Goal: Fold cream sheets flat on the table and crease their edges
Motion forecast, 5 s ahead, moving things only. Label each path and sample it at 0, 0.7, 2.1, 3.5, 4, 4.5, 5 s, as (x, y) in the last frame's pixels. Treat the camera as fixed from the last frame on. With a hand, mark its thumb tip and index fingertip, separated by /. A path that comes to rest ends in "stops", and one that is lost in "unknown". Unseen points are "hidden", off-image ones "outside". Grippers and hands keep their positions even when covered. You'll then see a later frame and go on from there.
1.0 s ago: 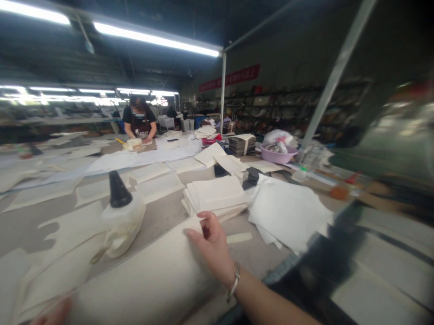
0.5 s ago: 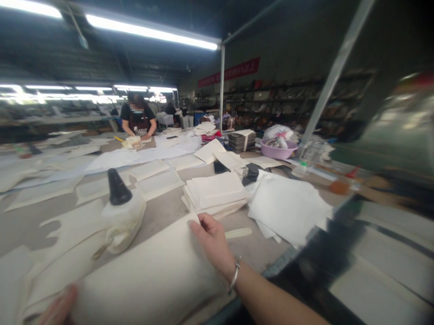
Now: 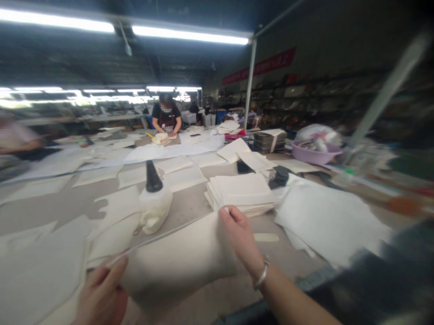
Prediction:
cream sheet with white lining: (178, 264) (180, 267) (173, 266) hidden hidden (178, 297) (193, 294)
left hand: (126, 253)/(130, 253) (118, 256)/(124, 254) (109, 276)/(114, 269) unknown
right hand: (224, 210)/(225, 220) (222, 210)/(220, 214) (223, 226)/(221, 226) unknown

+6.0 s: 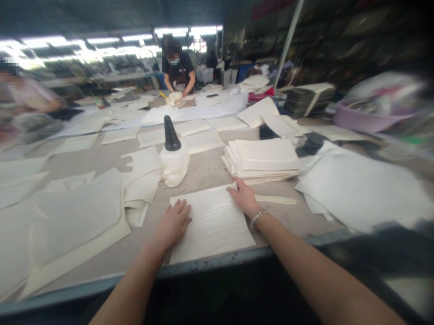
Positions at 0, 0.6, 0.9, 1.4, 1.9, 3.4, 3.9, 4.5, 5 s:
left hand: (188, 217)/(190, 207) (217, 233)/(210, 213) (213, 236)/(201, 212) (205, 230)/(191, 212) (215, 213)/(200, 197) (212, 215)/(198, 198) (185, 213)/(173, 201) (240, 209)/(238, 194) unknown
right hand: (230, 187)/(231, 178) (213, 216)/(210, 202) (213, 216)/(210, 202) (220, 211)/(220, 196) (226, 210)/(220, 198) (233, 203)/(227, 195) (247, 197)/(241, 184) (251, 193)/(245, 191) (241, 201)/(241, 201)

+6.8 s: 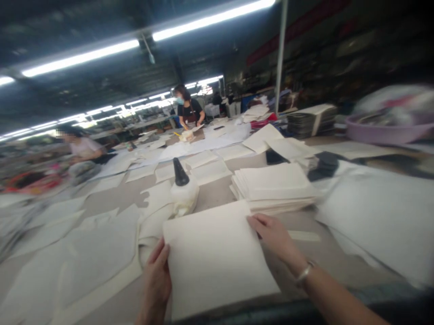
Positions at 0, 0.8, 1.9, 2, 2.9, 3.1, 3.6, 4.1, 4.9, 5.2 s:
cream sheet with white lining: (216, 257) (203, 264) (215, 270) (215, 267) (210, 257) (210, 257) (217, 268) (217, 270) (204, 270) (200, 270)
right hand: (249, 218)/(253, 231) (236, 227)/(237, 232) (225, 251)/(219, 228) (231, 236)/(224, 214) (242, 217)/(243, 212) (241, 217)/(245, 210) (242, 224)/(245, 212) (229, 253)/(232, 233) (198, 264)/(191, 243) (187, 267)/(181, 247)

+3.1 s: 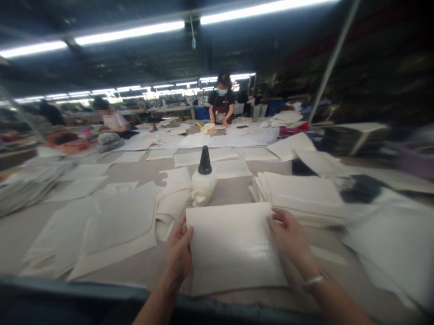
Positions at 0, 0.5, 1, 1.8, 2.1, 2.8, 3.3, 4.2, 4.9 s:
cream sheet with white lining: (233, 246) (235, 258) (231, 261) (220, 257) (216, 256) (213, 257) (215, 259) (215, 258) (213, 263)
left hand: (194, 227)/(190, 214) (201, 231)/(199, 220) (227, 298)/(219, 265) (209, 290)/(216, 279) (206, 307)/(214, 293) outside/(210, 318) (182, 286)/(194, 271) (187, 280)/(192, 271) (179, 256)/(181, 262)
right hand: (270, 217)/(272, 211) (268, 224)/(270, 214) (244, 249)/(249, 230) (213, 250)/(208, 228) (201, 250)/(197, 230) (196, 240)/(196, 222) (226, 264)/(224, 240) (193, 257)/(193, 236) (196, 309)/(190, 275)

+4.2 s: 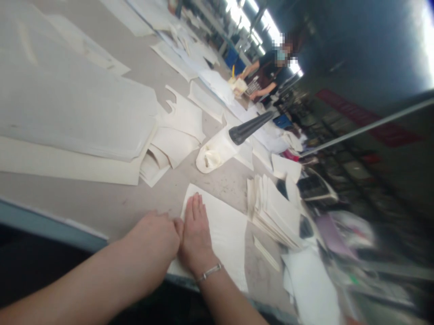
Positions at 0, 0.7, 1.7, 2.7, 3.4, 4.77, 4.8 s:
cream sheet with white lining: (212, 238) (217, 250) (215, 244) (221, 238) (218, 245) (223, 239) (224, 239)
left hand: (171, 249)/(176, 237) (173, 219)/(168, 224) (181, 231)/(175, 236) (183, 240)/(186, 246) (190, 234)/(196, 223) (197, 227)/(200, 207) (197, 227)/(201, 207)
right hand: (180, 220)/(188, 198) (176, 287)/(183, 249) (214, 242)/(207, 246) (233, 234)/(219, 229) (189, 206)/(202, 217) (244, 210)/(232, 215) (241, 210)/(229, 214)

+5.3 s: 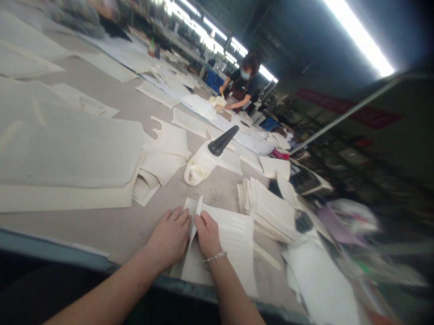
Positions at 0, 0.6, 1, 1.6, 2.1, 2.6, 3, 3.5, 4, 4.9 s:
cream sheet with white lining: (218, 248) (214, 247) (213, 245) (212, 243) (215, 245) (215, 244) (214, 245) (215, 244) (216, 243) (211, 241)
left hand: (188, 235)/(192, 218) (175, 233)/(189, 218) (178, 227)/(188, 214) (319, 292)/(286, 245) (231, 234)/(220, 213) (224, 232)/(215, 210) (215, 232)/(206, 210) (213, 232)/(209, 210) (211, 229)/(211, 209) (210, 222)/(207, 201)
right hand: (198, 216)/(201, 227) (221, 233)/(230, 222) (219, 231)/(230, 221) (219, 231)/(228, 219) (218, 233)/(227, 220) (220, 233)/(229, 219) (220, 231)/(230, 219) (219, 231)/(227, 218) (230, 230)/(235, 216) (230, 231)/(234, 217)

